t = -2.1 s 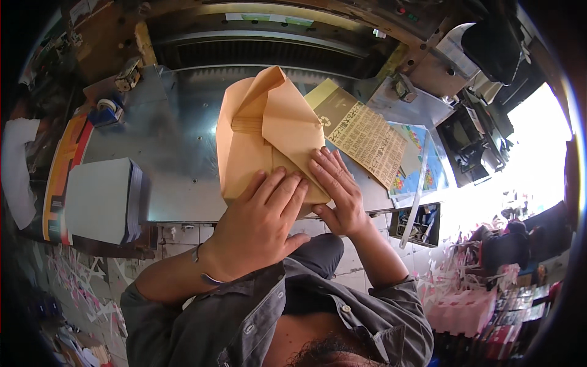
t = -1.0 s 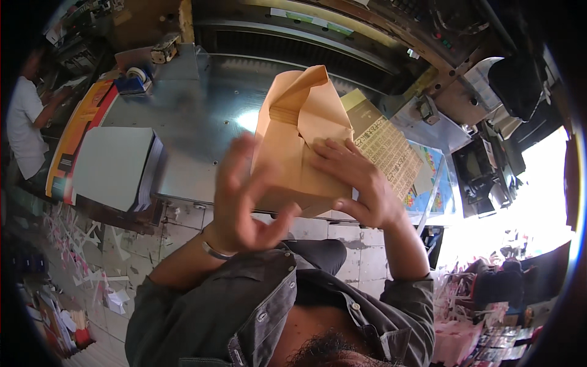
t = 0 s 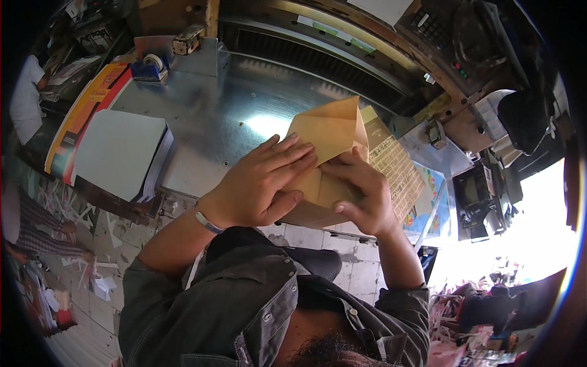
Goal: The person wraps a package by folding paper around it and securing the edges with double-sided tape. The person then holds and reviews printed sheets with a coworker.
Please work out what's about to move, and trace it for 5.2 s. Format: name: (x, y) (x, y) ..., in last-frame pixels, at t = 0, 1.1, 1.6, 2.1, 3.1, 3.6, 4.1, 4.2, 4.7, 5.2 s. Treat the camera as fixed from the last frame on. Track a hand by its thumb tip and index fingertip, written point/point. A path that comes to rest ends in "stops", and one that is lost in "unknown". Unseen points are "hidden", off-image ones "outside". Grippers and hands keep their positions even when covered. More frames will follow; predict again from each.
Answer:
brown paper-wrapped package: (326, 165) (316, 179) (316, 179) (314, 178) (315, 177) (311, 177) (316, 179) (314, 178) (316, 172) (315, 163)
left hand: (296, 192)/(314, 154) (311, 178)/(324, 162) (309, 173)/(325, 161) (311, 171)/(327, 165) (301, 177)/(329, 165) (300, 173)/(328, 166) (301, 165)/(329, 166) (303, 162)/(333, 146) (176, 125)/(149, 133) (224, 154)/(205, 125)
right hand: (326, 214)/(326, 166) (338, 216)/(348, 175) (338, 215)/(349, 177) (347, 226)/(354, 179) (342, 214)/(356, 179) unknown

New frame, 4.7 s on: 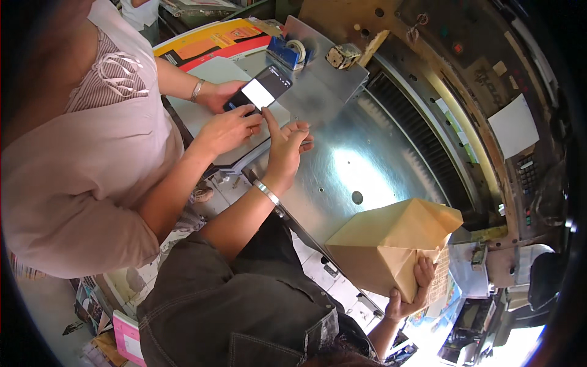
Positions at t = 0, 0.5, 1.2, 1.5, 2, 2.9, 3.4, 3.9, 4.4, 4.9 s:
brown paper-wrapped package: (394, 248) (399, 241) (399, 241) (406, 244) (407, 246) (400, 248) (406, 253) (404, 251) (404, 249) (400, 256)
white double-sided tape roll: hidden hidden (429, 301) (429, 301) (429, 301) (429, 301) (429, 301) (397, 299) (422, 312) (420, 327)
left hand: (303, 129)/(265, 113) (322, 179)/(320, 143) (335, 194)/(350, 179) (371, 213)/(384, 211) (384, 237)/(406, 236) (393, 239)/(408, 244) (401, 231)/(418, 241) (401, 235)/(415, 242) (405, 245)/(417, 227) (409, 235)/(410, 227)
right hand: (393, 289)/(416, 266) (421, 296)/(442, 270) (431, 277)/(439, 254) (389, 296)/(408, 267) (382, 306)/(412, 258) (404, 265)/(424, 242) (418, 281)/(425, 277) (388, 294)/(390, 299) (416, 307)/(414, 306) (413, 314)/(412, 313)

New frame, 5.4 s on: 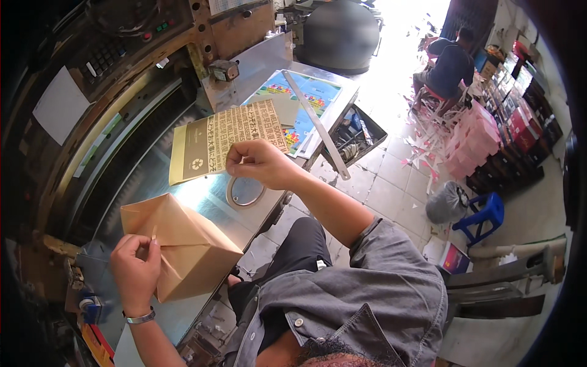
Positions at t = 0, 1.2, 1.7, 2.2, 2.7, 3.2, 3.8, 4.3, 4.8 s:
white double-sided tape roll: (246, 189) (175, 214) (180, 205) (189, 214) (202, 187) (212, 213) stops
left hand: (154, 243)/(148, 246) (154, 240)/(147, 233) (153, 241)/(153, 233) (153, 244)/(157, 234) (152, 243)/(156, 225) (156, 248)/(156, 241) (152, 250)/(150, 238) (147, 249)/(138, 232) (148, 248)/(139, 231)
right hand: (230, 170)/(232, 169) (164, 215)/(170, 209) (161, 212)/(164, 206) (165, 217)/(165, 210) (170, 176)/(160, 158) (212, 180)/(209, 149) (169, 219)/(163, 219) (166, 224)/(162, 217) (169, 218)/(164, 214)

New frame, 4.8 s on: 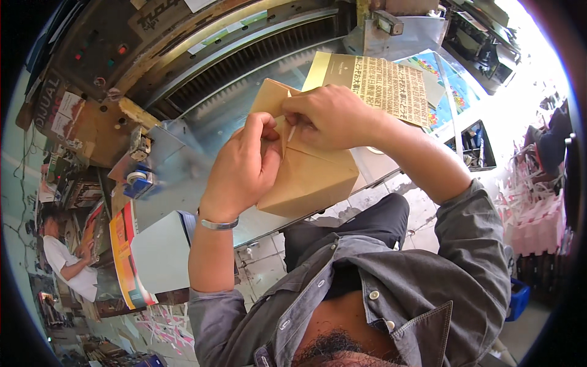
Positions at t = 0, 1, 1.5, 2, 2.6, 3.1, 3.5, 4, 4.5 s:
white double-sided tape roll: (376, 149) (376, 149) (376, 149) (376, 149) (376, 149) (376, 149) (376, 141) (229, 226) (239, 188)
left hand: (269, 145)/(270, 123) (268, 145)/(270, 121) (270, 144)/(270, 123) (271, 143)/(270, 123) (283, 143)/(291, 134) (284, 147)/(296, 125) (292, 154)/(304, 131) (238, 128)/(240, 113) (245, 118)/(263, 111)
right hand: (308, 127)/(302, 120) (311, 129)/(302, 120) (313, 129)/(306, 120) (302, 121)/(299, 114) (371, 184)/(368, 171) (374, 112)/(378, 112) (384, 127)/(389, 123) (349, 85)/(347, 82) (269, 106)/(273, 99)

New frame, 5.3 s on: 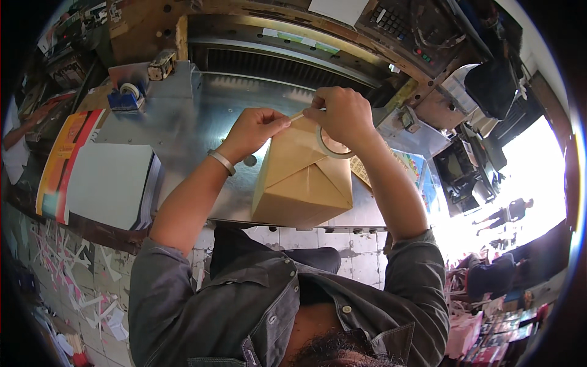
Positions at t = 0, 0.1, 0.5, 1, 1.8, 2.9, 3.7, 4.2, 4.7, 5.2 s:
white double-sided tape roll: (338, 139) (336, 137) (347, 128) (359, 136) (351, 166) (348, 168) (354, 169) (362, 171) (359, 178) (336, 188)
left hand: (287, 123)/(287, 127) (287, 122)/(287, 126) (312, 113)/(308, 115) (322, 108)/(319, 110) (315, 103)/(313, 107) (320, 106)/(314, 106) (325, 132)/(322, 128) (326, 135)/(323, 130) (323, 129)/(319, 116) (310, 101)/(304, 101)
right hand: (309, 115)/(319, 111) (307, 115)/(319, 110) (321, 110)/(329, 105) (338, 106)/(343, 104) (332, 125)/(332, 136) (334, 138)/(338, 146) (337, 143)/(337, 150) (336, 147)/(339, 144) (339, 158)/(342, 136) (318, 119)/(321, 113)

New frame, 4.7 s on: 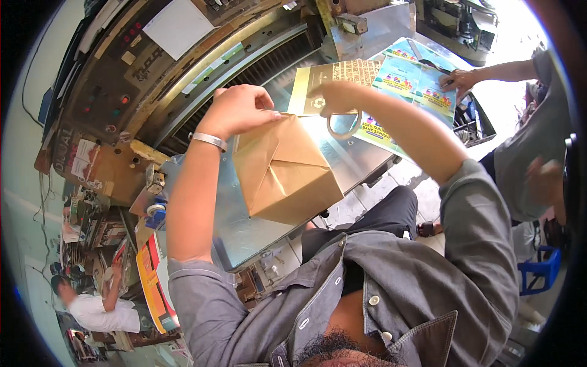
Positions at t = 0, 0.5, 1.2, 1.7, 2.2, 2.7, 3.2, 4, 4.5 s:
brown paper-wrapped package: (284, 170) (281, 170) (284, 167) (286, 169) (290, 178) (286, 180) (283, 183) (280, 186) (293, 166)
white double-sided tape roll: (344, 121) (333, 147) stops
left hand: (273, 119)/(264, 112) (240, 115)/(241, 116) (246, 113)/(245, 116) (236, 154)/(238, 154) (242, 162)/(244, 154) (226, 160)/(234, 148) (223, 160)/(229, 148) (215, 165)/(225, 154) (236, 154)/(243, 154)
right hand: (323, 117)/(310, 97) (261, 117)/(262, 108) (278, 121)/(285, 116) (252, 124)/(243, 102) (246, 144)/(241, 139) (239, 154)/(231, 152) (234, 157)/(224, 151) (231, 158)/(221, 154) (255, 110)/(251, 106)

